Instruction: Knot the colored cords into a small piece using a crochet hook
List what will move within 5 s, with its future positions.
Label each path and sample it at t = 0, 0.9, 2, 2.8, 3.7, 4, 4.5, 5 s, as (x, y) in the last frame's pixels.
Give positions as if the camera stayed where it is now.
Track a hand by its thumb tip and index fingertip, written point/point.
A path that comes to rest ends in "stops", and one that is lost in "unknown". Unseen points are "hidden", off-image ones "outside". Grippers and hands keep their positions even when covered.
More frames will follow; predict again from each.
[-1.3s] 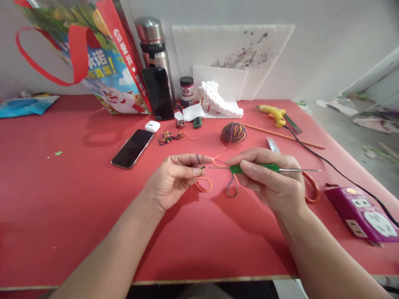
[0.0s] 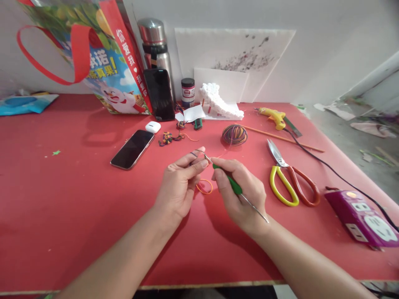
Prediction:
green-handled crochet hook: (233, 184) (252, 178) (257, 176) (255, 179) (257, 177) (257, 176) (246, 169) (248, 169)
multicolored cord piece: (203, 169) (198, 174) (202, 173) (201, 175) (202, 176) (203, 177) (204, 172) (202, 173)
left hand: (213, 162)/(203, 153) (196, 172)/(201, 163) (211, 168)/(210, 161) (211, 174)/(211, 163) (211, 178)/(211, 166) (213, 178)/(212, 166) (217, 165)/(214, 154) (214, 162)/(209, 152)
right hand: (218, 173)/(210, 163) (233, 171)/(223, 170) (237, 171)/(228, 169) (236, 175)/(225, 174) (236, 172)/(230, 172) (239, 170)/(232, 172) (236, 160)/(229, 160) (236, 161)/(228, 161)

